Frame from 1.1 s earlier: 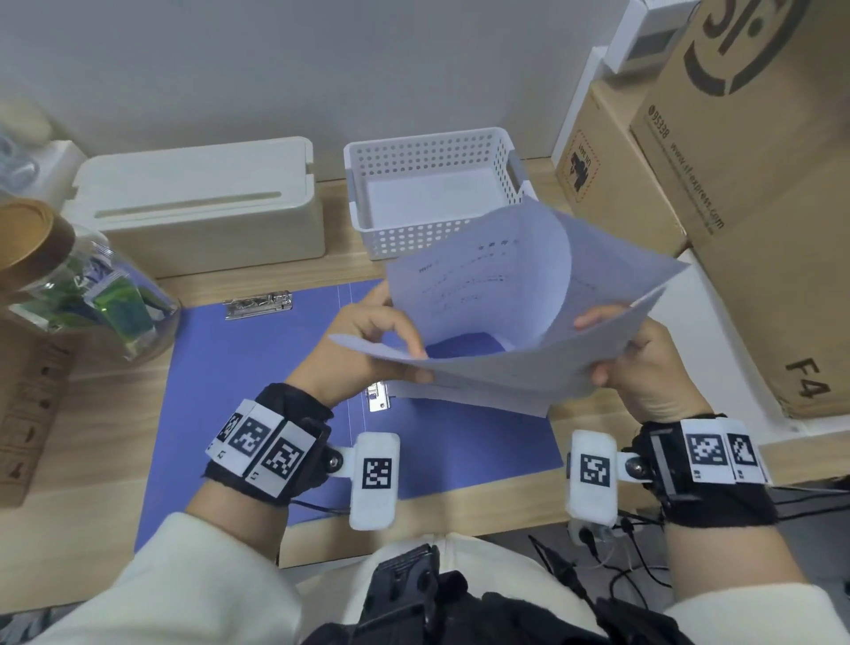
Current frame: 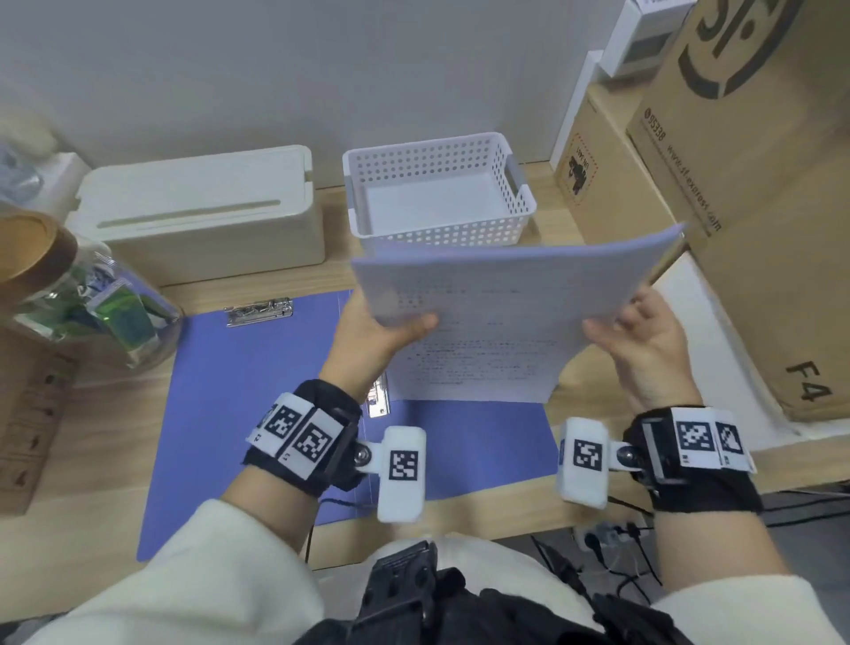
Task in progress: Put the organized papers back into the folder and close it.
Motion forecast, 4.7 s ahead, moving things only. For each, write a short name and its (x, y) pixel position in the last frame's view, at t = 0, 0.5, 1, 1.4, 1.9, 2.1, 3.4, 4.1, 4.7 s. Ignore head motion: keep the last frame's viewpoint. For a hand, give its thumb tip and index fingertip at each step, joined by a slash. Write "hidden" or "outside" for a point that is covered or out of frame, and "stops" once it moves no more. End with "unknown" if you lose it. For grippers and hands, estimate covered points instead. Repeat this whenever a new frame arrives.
stack of printed white papers: (494, 317) (500, 310) (502, 286) (497, 271) (477, 362) (464, 366) (452, 365) (450, 367) (453, 379)
left hand: (443, 317)/(419, 272) (432, 329)/(434, 309) (426, 326)/(434, 303) (421, 332)/(425, 314) (361, 351)/(351, 326) (371, 329)/(369, 316) (383, 420)/(326, 338) (365, 403)/(309, 347) (164, 452)/(144, 461)
right hand: (571, 330)/(605, 278) (553, 332)/(562, 313) (542, 322)/(534, 324) (537, 333)/(533, 322) (518, 373)/(519, 369) (505, 371)/(509, 371) (498, 372)/(499, 365) (499, 375)/(504, 360) (524, 384)/(524, 367)

